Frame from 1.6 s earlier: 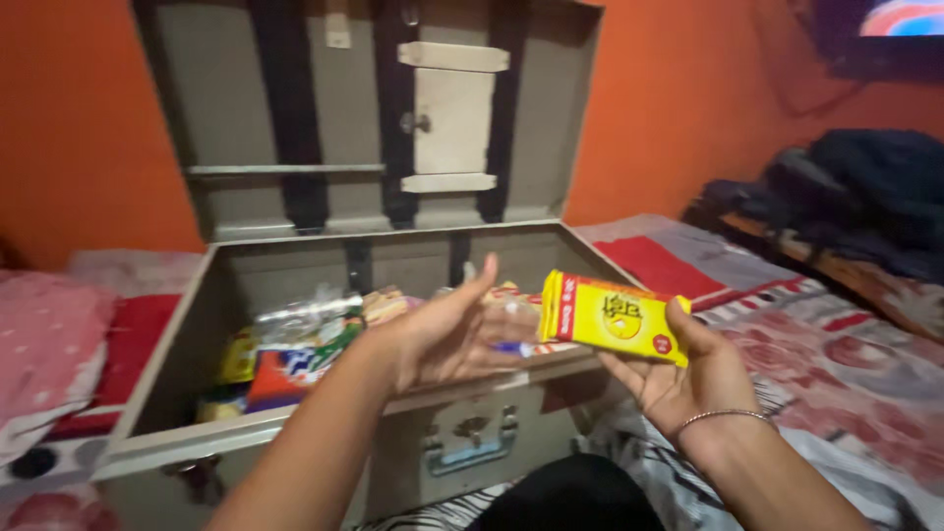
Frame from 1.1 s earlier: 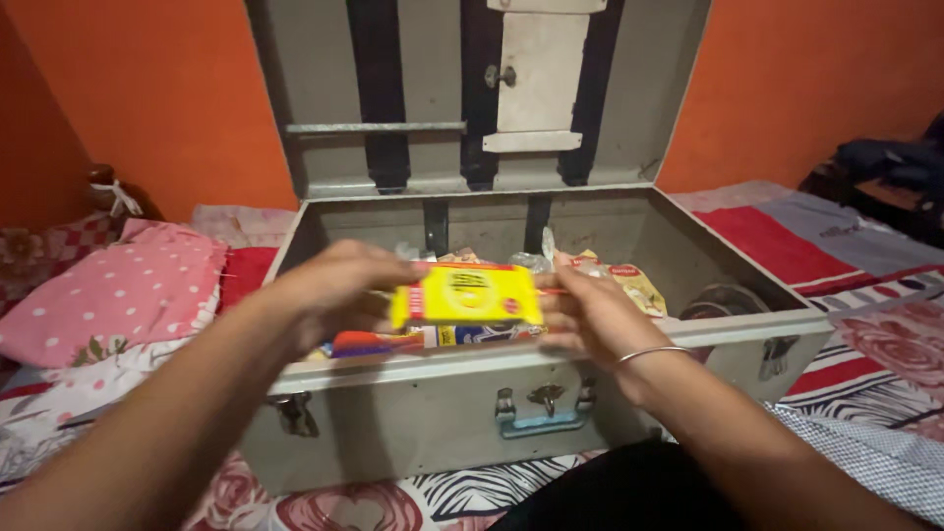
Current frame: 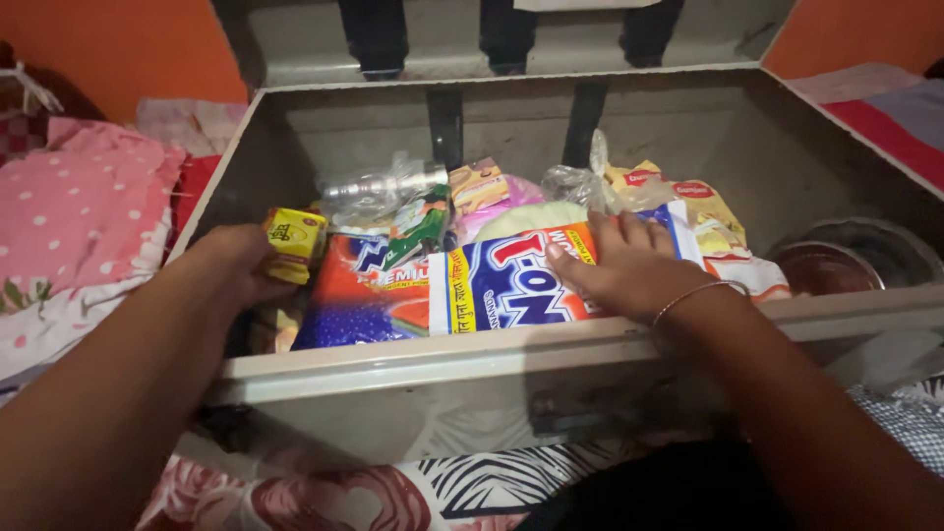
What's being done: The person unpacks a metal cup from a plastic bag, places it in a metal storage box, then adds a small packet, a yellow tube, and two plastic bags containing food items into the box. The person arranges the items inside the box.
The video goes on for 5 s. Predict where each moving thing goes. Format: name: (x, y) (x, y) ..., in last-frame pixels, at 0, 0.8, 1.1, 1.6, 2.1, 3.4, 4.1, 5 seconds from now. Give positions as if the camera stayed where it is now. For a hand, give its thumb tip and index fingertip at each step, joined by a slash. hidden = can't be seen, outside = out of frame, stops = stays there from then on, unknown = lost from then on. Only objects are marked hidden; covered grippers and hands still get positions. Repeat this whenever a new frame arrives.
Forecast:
yellow soap packet: (293, 243) hidden hidden (298, 248) (303, 216) (305, 214) (307, 214) (305, 227)
left hand: (277, 245)/(297, 236) (295, 282)/(299, 292) (291, 274)/(288, 279) (276, 247)/(267, 250) (285, 205)/(266, 212) (327, 255)/(330, 251) (323, 256)/(328, 261) (417, 231)/(368, 135)
right hand: (551, 263)/(598, 215) (549, 270)/(588, 231) (550, 264)/(588, 235) (550, 261)/(587, 234) (568, 284)/(547, 253) (554, 255)/(585, 250) (559, 261)/(587, 240) (559, 242)/(605, 231)

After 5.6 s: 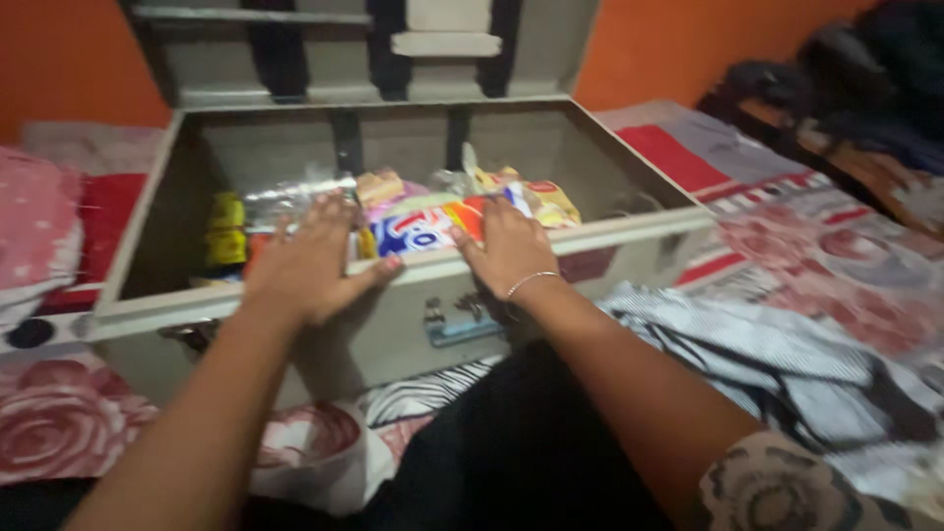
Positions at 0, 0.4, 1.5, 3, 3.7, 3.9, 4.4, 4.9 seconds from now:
plastic bag of tan food: hidden hidden (898, 513) outside outside outside outside outside
left hand: (397, 266)/(344, 198) (408, 275)/(364, 213) (620, 327)/(647, 255) (616, 334)/(611, 292) (610, 327)/(605, 284) (616, 330)/(611, 284) (617, 331)/(622, 287) (618, 336)/(613, 286)
right hand: (453, 237)/(486, 205) (567, 318)/(576, 237) (935, 493)/outside outside outside outside outside outside

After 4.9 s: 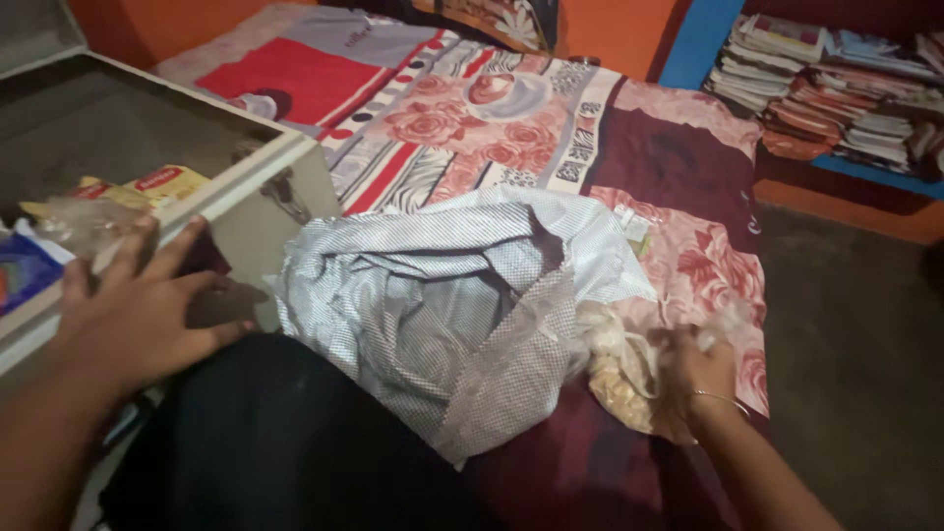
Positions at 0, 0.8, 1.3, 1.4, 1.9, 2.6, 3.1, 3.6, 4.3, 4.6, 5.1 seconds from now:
plastic bag of tan food: (642, 383) (694, 242) (417, 191) (346, 185) outside outside outside outside outside outside outside
left hand: (247, 338)/(218, 279) (77, 333)/(35, 280) outside outside outside outside outside outside outside outside outside
right hand: (680, 328)/(670, 341) outside/(834, 55) outside outside outside outside outside outside outside outside outside

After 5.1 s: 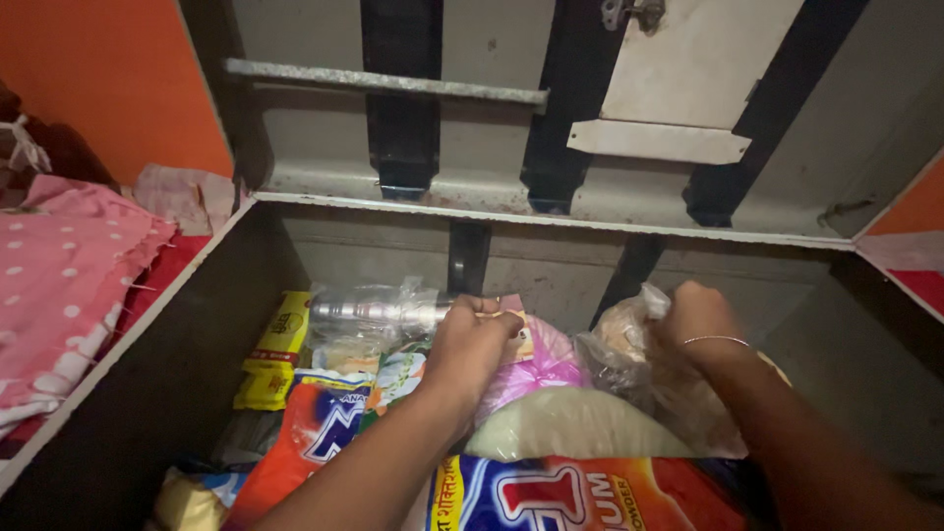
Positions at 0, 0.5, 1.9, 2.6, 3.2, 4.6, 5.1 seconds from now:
plastic bag of tan food: (631, 333) (672, 327) (646, 340) (644, 333) stops
left hand: (517, 318)/(504, 309) (518, 320)/(506, 312) (523, 323)/(507, 316) (554, 304)/(512, 235) outside/(412, 481) outside outside
right hand: (650, 327)/(670, 317) (714, 250)/(746, 256) (553, 357)/(609, 327) (545, 345)/(576, 213) outside outside outside

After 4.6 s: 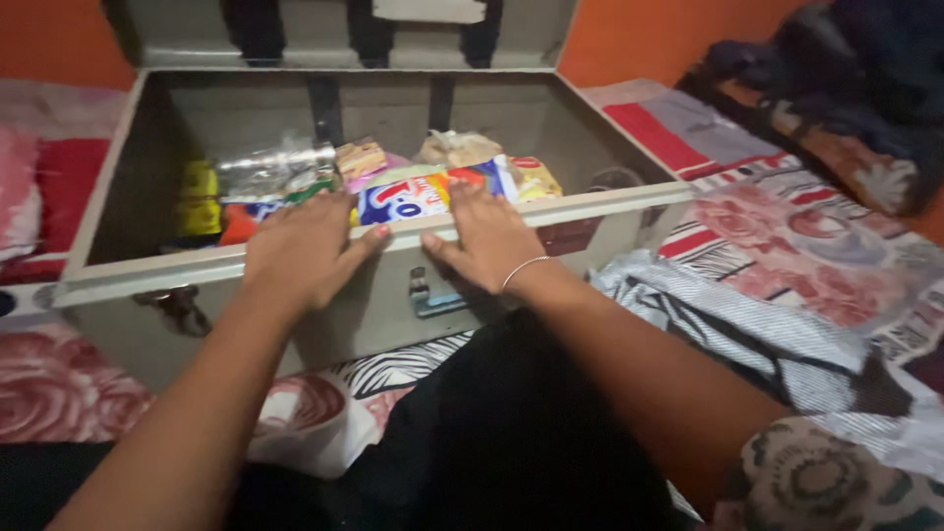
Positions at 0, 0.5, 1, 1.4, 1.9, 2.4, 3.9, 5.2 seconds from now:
small knotted plastic bag of brown food: hidden hidden hidden hidden (938, 518) (938, 518) (841, 499) outside
left hand: (385, 233)/(345, 204) (368, 208)/(354, 181) (597, 193)/(592, 119) (655, 269)/(666, 181) (582, 274)/(634, 191) (629, 331)/(716, 268) (647, 359)/(656, 307) (719, 353)/(722, 272)
right hand: (429, 239)/(461, 184) (503, 237)/(523, 245) (540, 115)/(426, 145) (691, 179)/(558, 167) (729, 260)/(707, 274) (763, 381)/(840, 325) (819, 501)/(842, 486) outside

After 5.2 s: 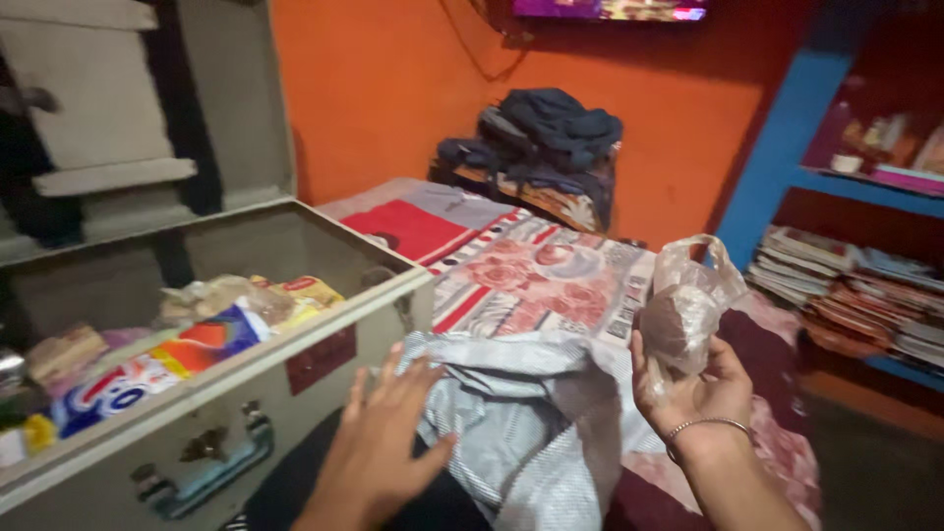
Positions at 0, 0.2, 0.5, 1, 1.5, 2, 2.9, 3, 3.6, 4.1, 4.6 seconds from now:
small knotted plastic bag of brown food: (681, 320) (597, 314) (496, 346) (402, 378) (365, 479) (365, 506) outside outside outside outside outside
left hand: (456, 439)/(438, 364) (517, 403)/(464, 294) (508, 319)/(452, 229) (412, 394)/(380, 328) (292, 408)/(291, 421) (251, 407)/(247, 432) outside outside outside outside outside
right hand: (706, 336)/(671, 314) (634, 317)/(604, 313) (537, 315)/(524, 314) (433, 351)/(426, 316) (418, 477)/(374, 397) (443, 402)/(443, 420) (182, 136)/(147, 143) (46, 126)/(4, 134) outside outside outside

